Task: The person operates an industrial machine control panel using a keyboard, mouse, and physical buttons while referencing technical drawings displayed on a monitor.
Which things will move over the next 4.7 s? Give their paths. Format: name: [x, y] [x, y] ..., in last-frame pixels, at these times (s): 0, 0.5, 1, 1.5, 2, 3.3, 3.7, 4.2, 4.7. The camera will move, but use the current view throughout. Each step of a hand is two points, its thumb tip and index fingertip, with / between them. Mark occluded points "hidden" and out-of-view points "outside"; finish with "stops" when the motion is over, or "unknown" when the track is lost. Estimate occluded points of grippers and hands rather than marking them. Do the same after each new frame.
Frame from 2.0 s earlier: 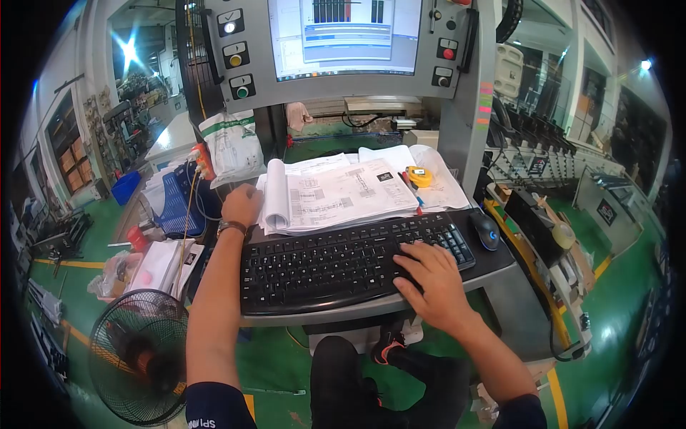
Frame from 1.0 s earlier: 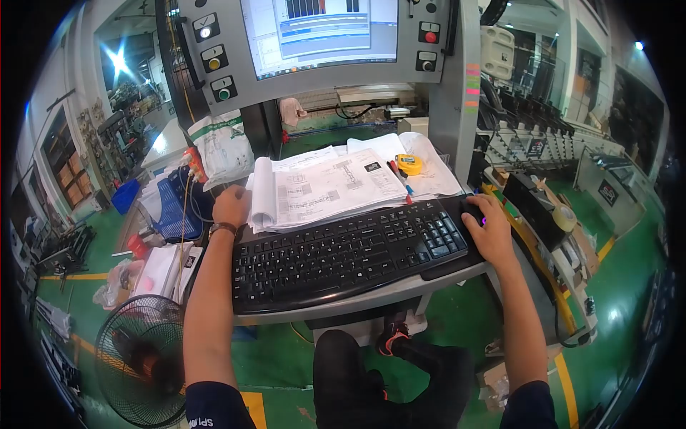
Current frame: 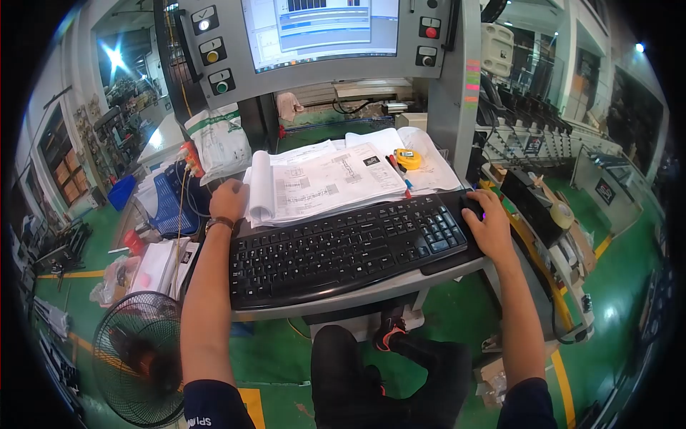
right hand: [467, 211]/[471, 194] [467, 211]/[472, 193] [465, 212]/[470, 194] [466, 209]/[472, 193] [439, 238]/[435, 233] [405, 264]/[404, 254] [435, 254]/[435, 242] [443, 244]/[439, 237] [445, 240]/[442, 235]

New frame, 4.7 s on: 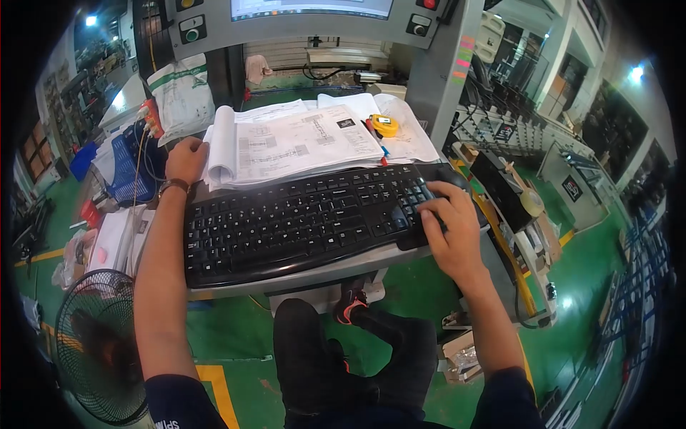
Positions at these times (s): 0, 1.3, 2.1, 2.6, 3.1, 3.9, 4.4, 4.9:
right hand: [427, 214]/[424, 209] [385, 239]/[386, 227] [422, 218]/[419, 210] [433, 212]/[428, 206] [433, 208]/[427, 200] [433, 216]/[432, 208] [424, 221]/[425, 214] [376, 230]/[374, 217]

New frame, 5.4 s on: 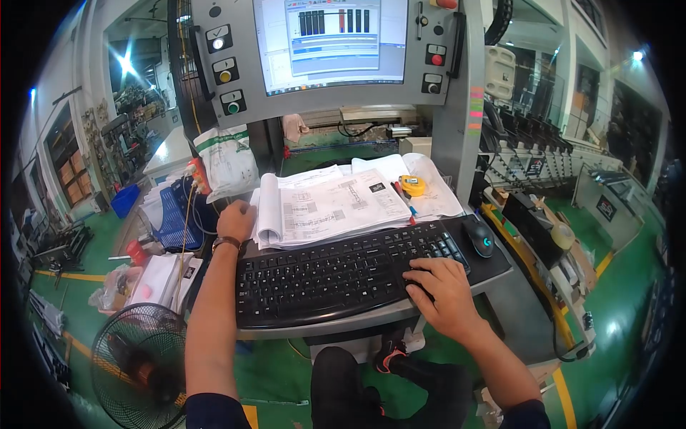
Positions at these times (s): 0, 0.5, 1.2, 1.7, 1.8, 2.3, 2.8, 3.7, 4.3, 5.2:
right hand: [412, 289]/[410, 276] [413, 292]/[410, 278] [412, 293]/[411, 282] [413, 295]/[412, 282] [415, 294]/[414, 282] [417, 294]/[414, 281] [449, 278]/[451, 259] [447, 278]/[445, 272] [396, 278]/[393, 267] [442, 277]/[444, 258]

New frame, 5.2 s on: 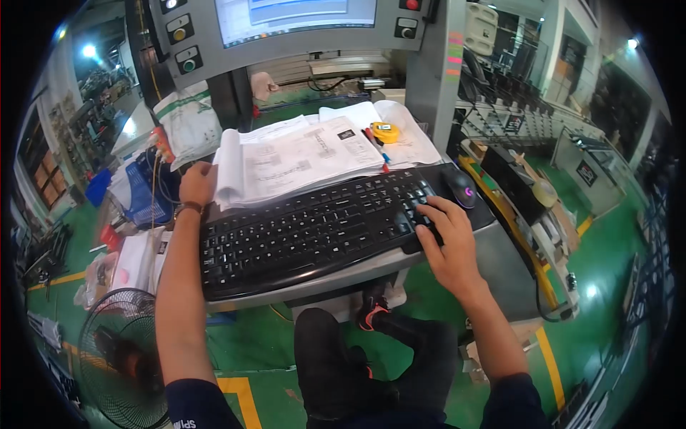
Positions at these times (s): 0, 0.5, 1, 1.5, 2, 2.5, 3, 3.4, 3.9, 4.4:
right hand: [421, 230]/[423, 208] [418, 221]/[423, 191] [415, 217]/[418, 202] [375, 223]/[373, 213] [389, 243]/[388, 233] [430, 224]/[430, 211] [438, 215]/[434, 203] [429, 212]/[425, 202] [424, 225]/[423, 219] [378, 222]/[375, 212]

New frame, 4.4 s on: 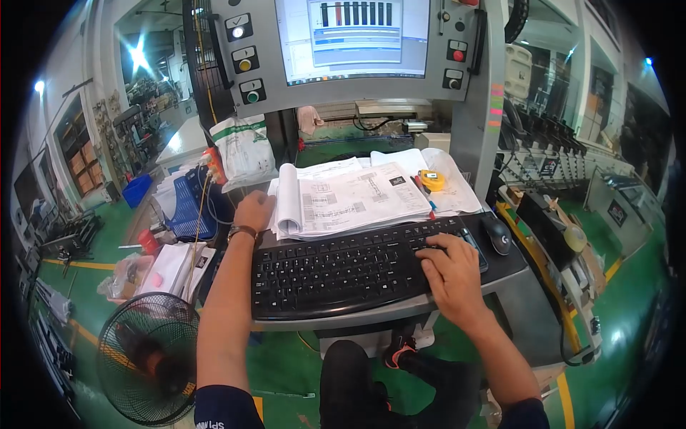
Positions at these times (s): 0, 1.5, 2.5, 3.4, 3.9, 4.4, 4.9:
right hand: [425, 265]/[423, 255] [425, 264]/[425, 257] [489, 238]/[495, 212] [483, 233]/[488, 212] [482, 233]/[487, 213] [488, 236]/[491, 214] [487, 236]/[490, 216]

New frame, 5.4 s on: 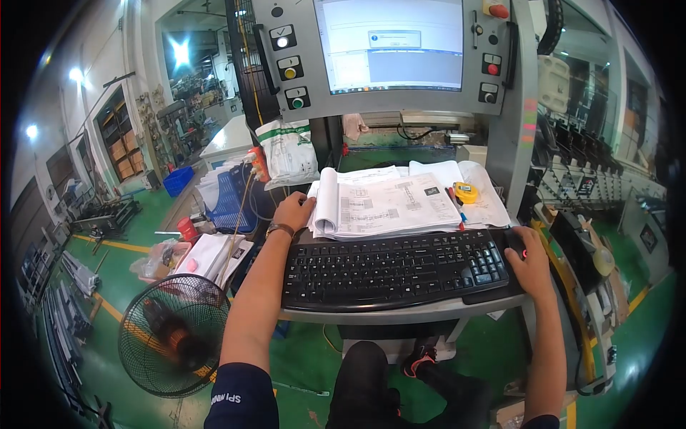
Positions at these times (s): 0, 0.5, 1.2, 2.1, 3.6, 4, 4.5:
left hand: [313, 199]/[304, 201] [313, 199]/[305, 200] [313, 198]/[305, 200] [304, 131]/[284, 115] [294, 98]/[277, 88] stops

